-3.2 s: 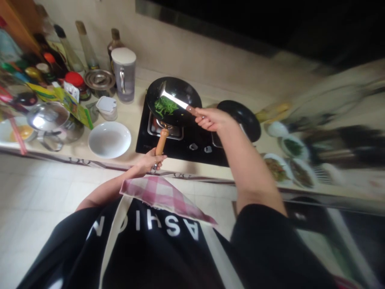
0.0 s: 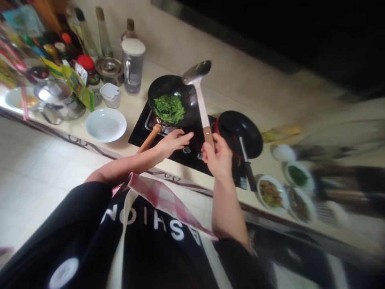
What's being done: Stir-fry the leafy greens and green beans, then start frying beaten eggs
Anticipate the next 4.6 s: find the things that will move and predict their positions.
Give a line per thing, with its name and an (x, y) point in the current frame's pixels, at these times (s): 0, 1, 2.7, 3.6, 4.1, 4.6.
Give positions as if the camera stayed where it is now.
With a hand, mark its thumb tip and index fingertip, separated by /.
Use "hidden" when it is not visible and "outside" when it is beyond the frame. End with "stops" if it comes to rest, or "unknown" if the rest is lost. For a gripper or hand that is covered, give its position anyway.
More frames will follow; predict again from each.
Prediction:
metal spatula with wooden handle: (202, 104) (203, 103) hidden (191, 93) (182, 114) (180, 116)
chopped green beans: (169, 108) (169, 108) hidden (164, 102) (164, 100) (166, 97)
left hand: (194, 130)/(190, 133) (157, 151)/(151, 150) (156, 152)/(151, 148) (155, 152)/(149, 148) (155, 153)/(150, 149) (106, 139)/(105, 142)
right hand: (202, 141)/(206, 134) (211, 104)/(214, 101) unknown

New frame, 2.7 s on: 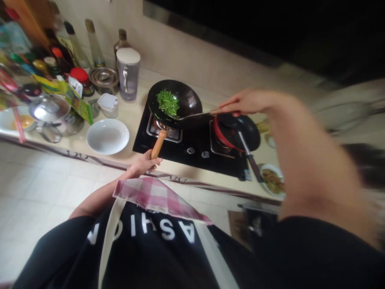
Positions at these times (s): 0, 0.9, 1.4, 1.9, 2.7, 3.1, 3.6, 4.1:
black wok with wooden handle: (175, 104) (175, 104) (175, 104) (175, 104) (175, 105) (175, 105) (175, 120) (146, 135)
metal spatula with wooden handle: hidden (191, 97) (183, 117) (181, 120) (191, 123) (196, 126) (199, 128) (167, 123)
chopped green beans: hidden (164, 108) (163, 106) (164, 102) (173, 105) (174, 107) (162, 124) (131, 143)
left hand: (164, 159)/(157, 155) (163, 159)/(156, 156) (164, 160)/(157, 156) (109, 152)/(108, 155) (155, 150)/(151, 152) (169, 158)/(165, 158) (167, 199)/(157, 197) (141, 218)/(132, 211)

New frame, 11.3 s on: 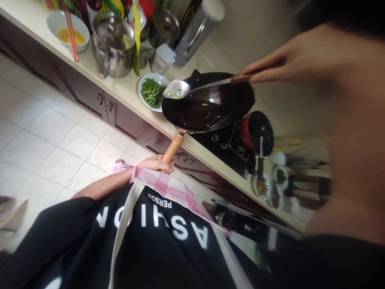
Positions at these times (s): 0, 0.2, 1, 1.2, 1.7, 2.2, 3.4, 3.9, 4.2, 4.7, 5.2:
black wok with wooden handle: (208, 103) (209, 102) (243, 77) (248, 74) (239, 82) (232, 85) (236, 80) stops
metal spatula with wooden handle: (208, 85) (222, 91) (273, 111) (269, 114) (252, 112) (232, 105) stops
steel oil pot with lid: (113, 46) (113, 46) (113, 46) (113, 46) (113, 46) (113, 46) (112, 38) (112, 43) (113, 46) (119, 38) (121, 32)
yellow-green seasoning packet: (137, 39) (137, 39) (137, 39) (137, 39) (137, 39) (137, 39) (137, 39) (137, 39) (137, 39) (137, 39) (147, 18)
left hand: (174, 172)/(164, 168) (174, 172)/(165, 167) (197, 139)/(191, 130) (204, 131)/(201, 123) (209, 131)/(204, 123) (210, 115)/(203, 123) (100, 55)/(93, 62) unknown

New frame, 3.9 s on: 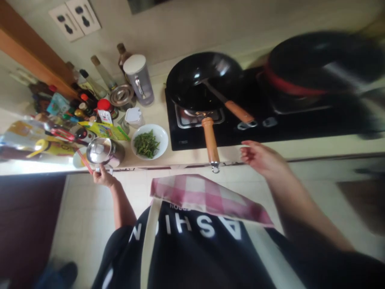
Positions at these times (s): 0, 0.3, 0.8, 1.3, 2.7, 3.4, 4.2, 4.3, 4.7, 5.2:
steel oil pot with lid: (103, 154) (104, 157) (104, 150) (103, 147) (159, 109) (162, 104) (160, 103) stops
yellow-green seasoning packet: (112, 132) (112, 132) (112, 132) (111, 121) (125, 119) stops
right hand: (245, 147)/(244, 144) (237, 147)/(236, 145) (143, 146)/(142, 134) (113, 119)/(116, 123) (347, 160)/(358, 150) (334, 167)/(348, 154) (333, 166)/(344, 152) (332, 166)/(343, 151) (331, 165)/(345, 153) (335, 158)/(341, 153)

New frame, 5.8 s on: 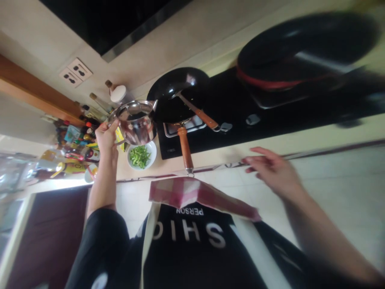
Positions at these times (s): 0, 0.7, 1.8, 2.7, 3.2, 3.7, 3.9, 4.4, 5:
black wok with wooden handle: (179, 95) (181, 101) (194, 102) stops
steel oil pot with lid: (136, 123) (105, 155) (112, 167) (111, 161) stops
yellow-green seasoning packet: (120, 138) (120, 138) (120, 138) (120, 138) (118, 135) (118, 131) stops
small seasoning spoon: hidden hidden hidden (140, 133) (137, 137) (134, 141) (132, 133) (134, 137) (134, 132)
left hand: (118, 120)/(111, 131) (90, 174)/(88, 189) (107, 178)/(111, 189) (111, 171)/(111, 177) (130, 137)/(129, 132) (126, 132)/(127, 130) stops
right hand: (243, 157)/(247, 151) (181, 150)/(187, 147) (159, 153)/(168, 146) (141, 132)/(141, 132) (132, 130)/(131, 129) (136, 141)/(134, 141) (134, 134)/(134, 136) (135, 135)/(135, 137) (139, 128)/(139, 129)

